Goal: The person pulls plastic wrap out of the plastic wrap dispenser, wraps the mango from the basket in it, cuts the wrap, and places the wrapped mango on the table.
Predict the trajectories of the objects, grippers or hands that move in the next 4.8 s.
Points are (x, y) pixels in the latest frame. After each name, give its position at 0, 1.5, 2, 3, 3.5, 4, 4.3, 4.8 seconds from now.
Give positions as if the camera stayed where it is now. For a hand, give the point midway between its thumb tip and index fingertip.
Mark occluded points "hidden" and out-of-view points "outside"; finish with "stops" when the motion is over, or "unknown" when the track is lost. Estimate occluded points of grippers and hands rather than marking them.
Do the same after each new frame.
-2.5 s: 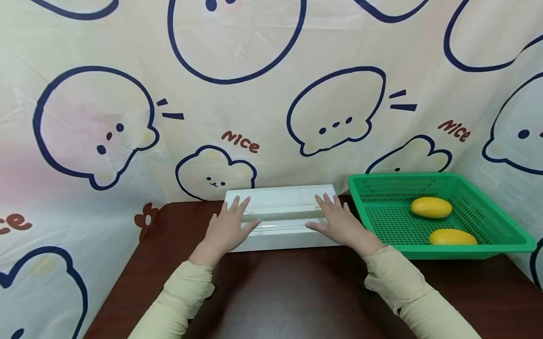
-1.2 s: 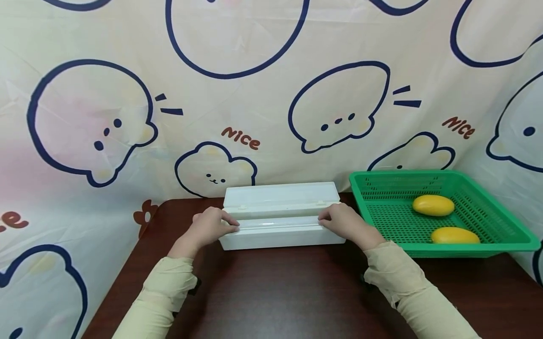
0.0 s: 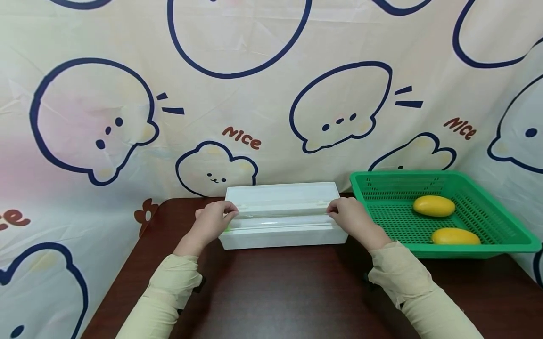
clear plastic wrap sheet: (282, 216) (283, 208) (284, 207) (283, 207) (284, 206) (285, 205) (287, 210) (288, 224)
left hand: (232, 214) (227, 202) (227, 205) (221, 202) (219, 202) (218, 201) (215, 212) (216, 237)
right hand: (322, 214) (328, 198) (331, 196) (334, 192) (338, 192) (344, 192) (352, 200) (361, 221)

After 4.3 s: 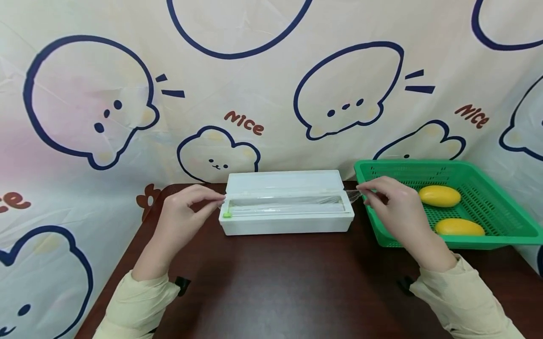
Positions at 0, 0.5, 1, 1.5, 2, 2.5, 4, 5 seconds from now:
clear plastic wrap sheet: (289, 200) (290, 214) (290, 206) (290, 189) (291, 185) (289, 193) (292, 266) (295, 267)
left hand: (216, 201) (217, 226) (215, 212) (216, 174) (215, 166) (211, 185) (231, 303) (236, 306)
right hand: (356, 191) (364, 212) (363, 197) (360, 170) (363, 162) (373, 175) (352, 304) (396, 217)

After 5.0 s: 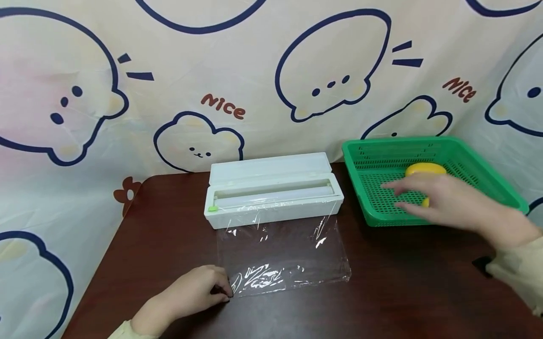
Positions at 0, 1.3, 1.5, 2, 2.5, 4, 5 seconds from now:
yellow mango: (427, 202) (436, 205) (435, 203) (428, 183) (374, 194) (271, 262) (269, 259)
left hand: (224, 299) (221, 297) (221, 298) (221, 300) (220, 296) (220, 296) (243, 272)
right hand: (383, 201) (421, 209) (425, 210) (419, 185) (371, 196) (262, 261) (263, 260)

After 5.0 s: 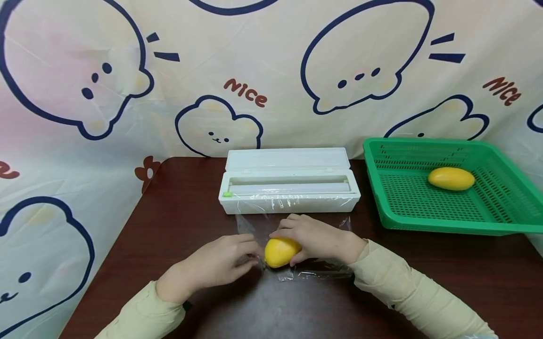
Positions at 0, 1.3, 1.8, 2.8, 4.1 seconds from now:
left hand: (254, 261) (274, 254) stops
right hand: (275, 252) (276, 251) (293, 241) (344, 261) (292, 233)

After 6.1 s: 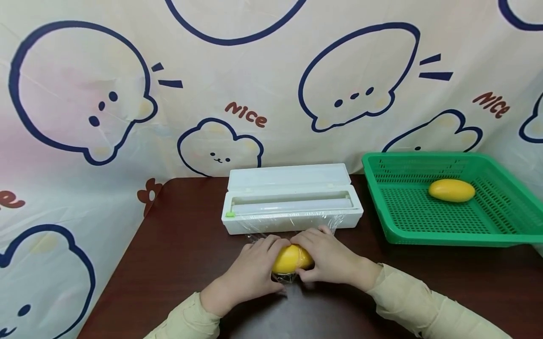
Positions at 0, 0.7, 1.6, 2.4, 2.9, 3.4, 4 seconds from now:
yellow mango: (291, 259) (290, 256) (286, 252) (286, 247) (290, 244) (294, 243) (286, 238)
clear plastic wrap sheet: (290, 248) (290, 245) (289, 241) (289, 237) (290, 236) (292, 234) (288, 232)
left hand: (282, 267) (283, 259) (281, 247) (274, 234) (285, 247) (282, 244) (280, 239)
right hand: (288, 257) (293, 254) (285, 256) (281, 246) (282, 237) (287, 233) (287, 237)

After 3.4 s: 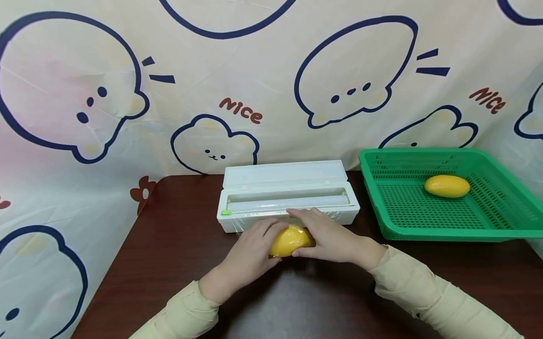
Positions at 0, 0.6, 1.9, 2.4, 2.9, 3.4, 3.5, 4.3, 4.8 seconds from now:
yellow mango: (290, 241) (283, 237) (283, 232) (284, 231) (282, 231) (282, 232) (281, 232) (284, 233) (287, 236)
left hand: (279, 243) (276, 238) (265, 234) (265, 233) (266, 234) (266, 234) (266, 234) (266, 237) (277, 240)

